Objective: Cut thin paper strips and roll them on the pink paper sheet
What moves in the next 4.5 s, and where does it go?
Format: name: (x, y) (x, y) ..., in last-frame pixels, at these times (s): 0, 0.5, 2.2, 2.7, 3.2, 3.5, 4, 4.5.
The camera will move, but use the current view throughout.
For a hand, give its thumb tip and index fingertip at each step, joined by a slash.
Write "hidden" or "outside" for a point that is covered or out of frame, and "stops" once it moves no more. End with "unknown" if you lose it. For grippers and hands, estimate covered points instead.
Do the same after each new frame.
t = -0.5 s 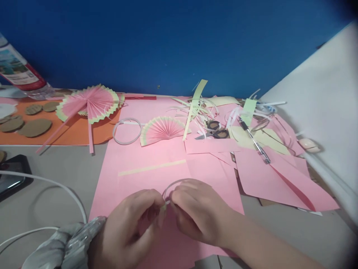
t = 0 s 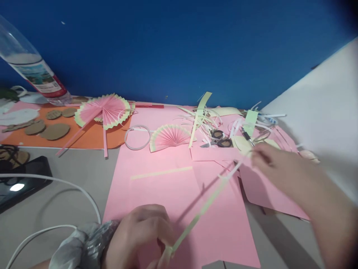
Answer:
thin light green paper strip: (187, 230) (199, 220) (204, 202) (202, 204) (207, 210) (195, 217) (210, 220) (208, 224)
left hand: (172, 246)/(171, 253) (171, 248)/(174, 253) (173, 212)/(172, 225) (172, 210)/(171, 223) (178, 222)/(176, 233) (178, 217)/(179, 228) (175, 220)/(192, 203) (184, 258)/(198, 240)
right hand: (243, 159)/(244, 164) (272, 175)/(260, 141) unknown

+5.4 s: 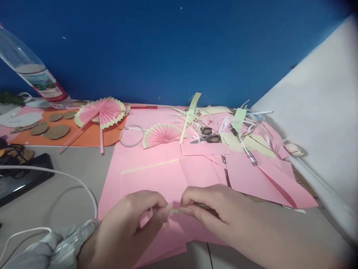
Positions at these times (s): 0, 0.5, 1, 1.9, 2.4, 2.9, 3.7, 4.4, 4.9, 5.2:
thin light green paper strip: (182, 209) (201, 204) (163, 184) (166, 183) (174, 185) (170, 183) (170, 185) stops
small pink paper sheet with yellow edge strip: (151, 204) (151, 204) (179, 212) (191, 210) stops
left hand: (168, 206)/(166, 222) (134, 224)/(155, 215) (163, 240)/(183, 217) (153, 245)/(162, 195) unknown
right hand: (190, 201)/(194, 227) (194, 199)/(204, 218) (159, 185)/(160, 196) (161, 184)/(167, 193) (168, 184)/(171, 195) (165, 183)/(171, 193) stops

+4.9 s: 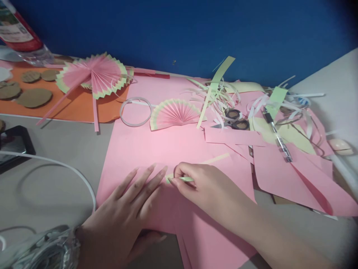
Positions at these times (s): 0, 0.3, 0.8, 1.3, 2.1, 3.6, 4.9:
left hand: (164, 230)/(166, 184) (164, 229)/(169, 183) (166, 228)/(167, 182) (166, 234)/(173, 187) (166, 238)/(171, 186) (169, 243)/(173, 188) (167, 237)/(172, 183)

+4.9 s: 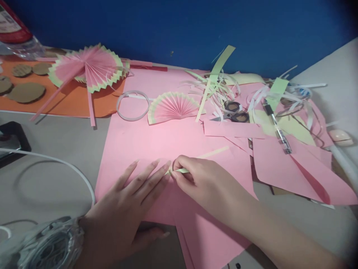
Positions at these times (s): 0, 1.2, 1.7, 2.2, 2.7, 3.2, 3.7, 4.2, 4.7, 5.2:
thin light green paper strip: (181, 171) (168, 169) (173, 171) (177, 172) (184, 170) stops
left hand: (166, 229)/(171, 177) (172, 234)/(168, 174) (170, 230)/(167, 178) (170, 232)/(171, 173) (171, 233)/(172, 173) (170, 231)/(171, 174) (171, 230)/(172, 174) (169, 237)/(177, 181) (168, 237)/(176, 181) (168, 231)/(173, 175)

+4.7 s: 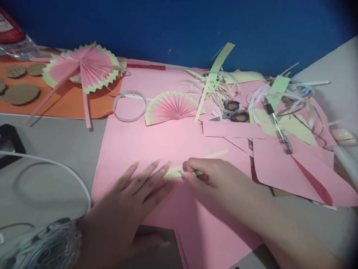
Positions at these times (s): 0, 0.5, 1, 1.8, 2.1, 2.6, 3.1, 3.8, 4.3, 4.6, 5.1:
thin light green paper strip: (185, 174) (184, 173) (182, 172) (179, 172) (177, 172) (178, 171) (179, 172) (180, 171) (177, 173) (182, 170) (177, 173)
left hand: (166, 241)/(174, 183) (166, 235)/(171, 177) (164, 228)/(169, 180) (169, 228)/(173, 175) (165, 228)/(171, 179) (168, 230)/(171, 178) unknown
right hand: (189, 173)/(203, 183) (191, 172)/(202, 180) (189, 169)/(199, 180) (189, 169)/(198, 181) (188, 170)/(196, 181) (190, 169)/(200, 182) (193, 172)/(201, 184) (190, 172)/(196, 183) (190, 170)/(199, 184) (191, 170)/(194, 181) (192, 171)/(195, 181)

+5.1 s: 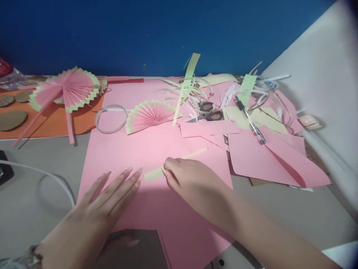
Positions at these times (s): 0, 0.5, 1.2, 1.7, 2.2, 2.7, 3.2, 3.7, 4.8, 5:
thin light green paper strip: (158, 175) (158, 173) (163, 171) (167, 170) (170, 168) (170, 168) (173, 166) (176, 165) (174, 166) (172, 168)
left hand: (137, 228)/(143, 182) (144, 225)/(148, 179) (168, 224)/(164, 172) (169, 224)/(164, 172) (167, 220)/(164, 173) (170, 219)/(169, 172) (169, 219)/(170, 173) (171, 217)/(171, 170) (169, 213)/(175, 175) (171, 213)/(176, 175)
right hand: (172, 172)/(175, 181) (173, 173)/(175, 182) (172, 169)/(174, 177) (176, 162)/(184, 172) (175, 161)/(188, 170) (174, 161)/(186, 170) (182, 162)/(188, 171) (184, 164)/(190, 171) (180, 162)/(188, 171) (181, 163)/(189, 172)

